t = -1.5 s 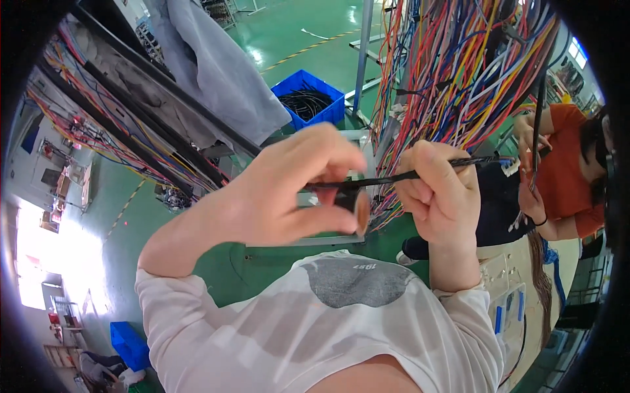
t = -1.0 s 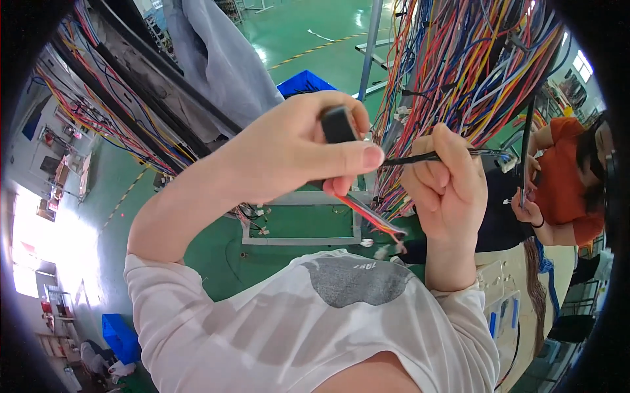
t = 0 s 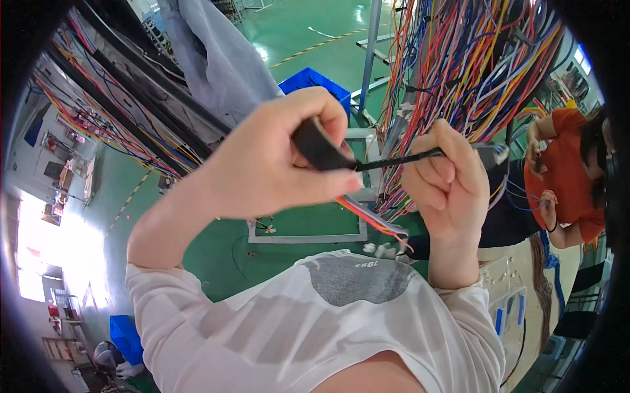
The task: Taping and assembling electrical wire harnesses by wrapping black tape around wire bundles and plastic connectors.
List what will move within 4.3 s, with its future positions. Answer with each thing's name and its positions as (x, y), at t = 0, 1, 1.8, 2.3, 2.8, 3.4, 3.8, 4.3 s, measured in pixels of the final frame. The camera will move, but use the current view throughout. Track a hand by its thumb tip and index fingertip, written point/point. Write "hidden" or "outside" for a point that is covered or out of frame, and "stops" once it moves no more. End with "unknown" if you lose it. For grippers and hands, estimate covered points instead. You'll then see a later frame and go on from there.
black tape roll: (320, 145) hidden (391, 147) (358, 209) (363, 207) (371, 223) (378, 227) (346, 229)
black-sleeved wire harness with white connectors: (340, 187) (340, 164) (327, 177) (289, 165) (257, 137) (256, 138) (260, 195) (192, 163)
left hand: (346, 187)/(326, 146) (349, 172)/(344, 162) (327, 183)/(332, 168) (300, 147)/(311, 127) (285, 110)/(296, 91) (250, 107)/(258, 89) (298, 189)/(292, 179) (126, 99)/(94, 105)
right hand: (456, 124)/(460, 165) (345, 176)/(360, 166) (396, 145)/(385, 144) (353, 230)/(361, 200) (357, 226)/(360, 205) (382, 215)/(372, 211) (380, 219)/(377, 226) (350, 223)/(347, 226)

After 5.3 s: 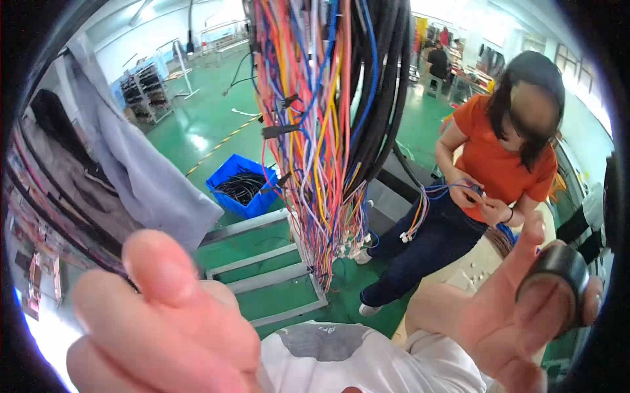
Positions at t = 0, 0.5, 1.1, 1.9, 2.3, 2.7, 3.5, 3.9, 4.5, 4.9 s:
black tape roll: (553, 285) (443, 182) (391, 170) (362, 178) (392, 221) (403, 271) (426, 244) (436, 246) (419, 244) (431, 249)
black-sleeved wire harness with white connectors: hidden hidden hidden (350, 173) (348, 210) (339, 222) (376, 244) (367, 239) (376, 234) (383, 223)
right hand: (475, 331)/(497, 267) (426, 183)/(399, 145) (393, 156)/(362, 120) (348, 183)/(361, 173) (386, 234)/(382, 228) (407, 270)/(402, 264) (432, 250)/(437, 243) (453, 242)/(445, 240) (441, 244)/(435, 246) (437, 258)/(446, 230)

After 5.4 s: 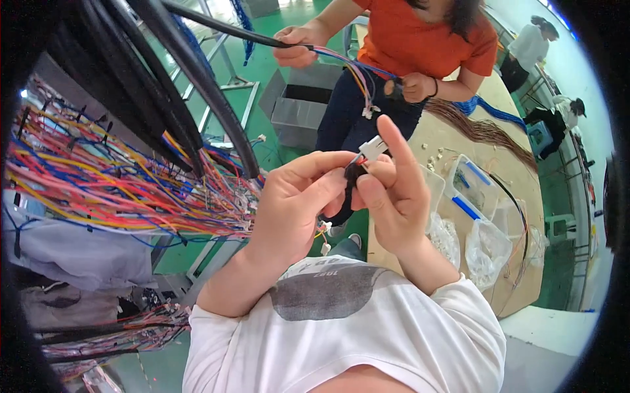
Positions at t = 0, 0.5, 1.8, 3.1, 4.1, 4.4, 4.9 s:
black tape roll: (342, 204) hidden (331, 229) (335, 237) (306, 220) (355, 218) (364, 225)
black-sleeved wire harness with white connectors: (258, 182) (251, 185) (243, 191) (242, 197) (249, 190) (254, 185) (247, 186)
left hand: (339, 175)/(354, 155) (349, 183)/(356, 179) (332, 222)/(323, 220) (336, 228)/(332, 216) (321, 238)/(310, 172) (348, 206)/(342, 191) (358, 212)/(359, 201)
right hand: (364, 182)/(384, 123) (356, 184)/(368, 137) (332, 207)/(339, 204) (332, 215)/(330, 199) (362, 187)/(363, 177) (366, 171)/(354, 149) (360, 192)/(376, 204)

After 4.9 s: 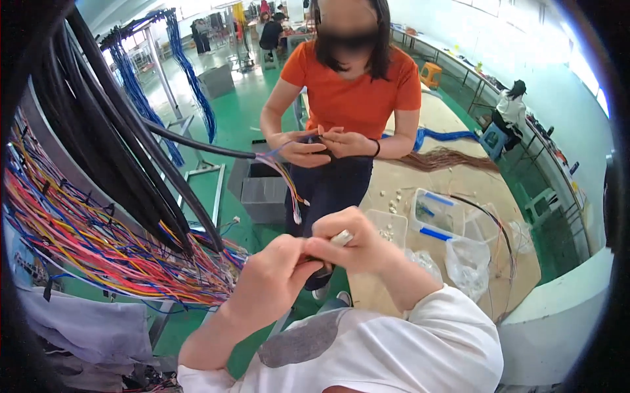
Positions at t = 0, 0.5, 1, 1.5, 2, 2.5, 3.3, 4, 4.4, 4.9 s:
black tape roll: (322, 269) (403, 230) (312, 254) (274, 249) (290, 273) (282, 254) (289, 262) (288, 280) (292, 274) (295, 274)
black-sleeved wire harness with white connectors: (226, 255) (258, 201) (243, 250) (205, 270) (201, 254) (208, 264) (203, 259) (202, 263) (204, 257) (207, 258)
left hand: (315, 261)/(313, 252) (333, 219)/(317, 215) (315, 262)/(305, 236) (275, 247)/(292, 237) (305, 269)/(296, 265) (299, 270)/(283, 237) (289, 267)/(279, 263) (283, 274)/(278, 274) (286, 272)/(281, 272) (292, 269)/(287, 269)
right hand: (313, 245)/(330, 252) (417, 200)/(419, 219) (313, 226)/(319, 239) (306, 247)/(317, 254) (291, 251)/(303, 258) (285, 262)/(297, 263) (298, 274)/(309, 268) (422, 357)/(328, 370) (278, 343)/(223, 341) (336, 334)/(289, 350)

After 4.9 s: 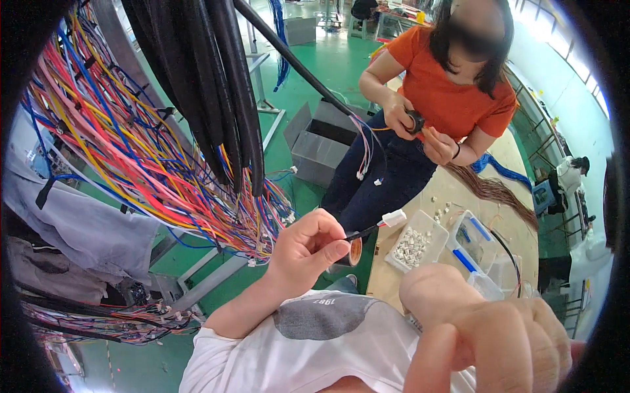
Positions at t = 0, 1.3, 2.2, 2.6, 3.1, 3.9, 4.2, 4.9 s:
black tape roll: (349, 252) (334, 219) (341, 237) (333, 218) (335, 248) (360, 268) (359, 222) (364, 226)
black-sleeved wire harness with white connectors: (259, 201) (267, 215) (265, 211) (282, 208) (266, 205) (285, 212) (281, 214) (287, 212)
left hand: (349, 246)/(342, 244) (339, 230)/(343, 200) (356, 270)/(352, 222) (338, 215)/(350, 198) (365, 253)/(354, 242) (360, 286)/(371, 243) (373, 247)/(367, 202) (368, 248)/(375, 203)
right hand: (523, 363)/(436, 378) (349, 240)/(358, 249) (345, 252)/(361, 254) (389, 237)/(391, 254) (376, 236)/(382, 250) (402, 221)/(394, 243) (389, 231)/(388, 245) (410, 220)/(409, 253)

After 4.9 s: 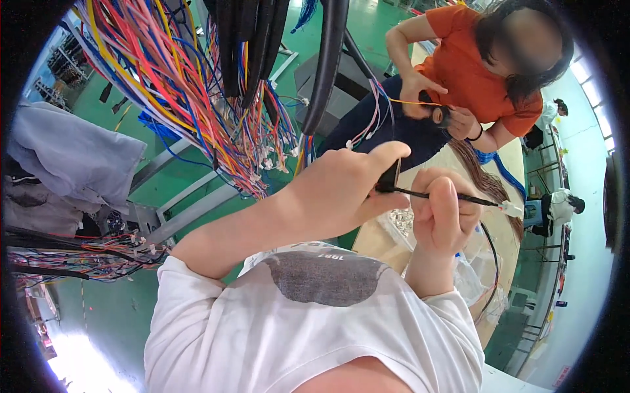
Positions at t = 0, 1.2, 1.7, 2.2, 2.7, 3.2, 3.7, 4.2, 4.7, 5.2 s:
black tape roll: (389, 176) hidden hidden hidden (354, 199) (404, 193) (379, 229) (389, 175) (402, 179) (382, 186)
black-sleeved wire harness with white connectors: (307, 140) (302, 135) (318, 119) (274, 113) (268, 114) (282, 105) (266, 140) (285, 142) (293, 139) (292, 135)
left hand: (387, 201)/(406, 154) (382, 173)/(372, 169) (396, 157)/(382, 156) (383, 137)/(386, 130) (355, 200)/(359, 185) (375, 188)/(382, 178) (353, 231)/(354, 226) (369, 195)/(367, 191) (371, 179)/(383, 156) (365, 183)/(381, 170)
right hand: (448, 180)/(434, 217) (380, 179)/(383, 175) (387, 189)/(379, 189) (302, 199)/(301, 192) (361, 197)/(358, 195) (407, 171)/(393, 194) (369, 239)/(371, 231) (387, 181)/(380, 175) (415, 169)/(394, 167) (387, 192)/(419, 146)

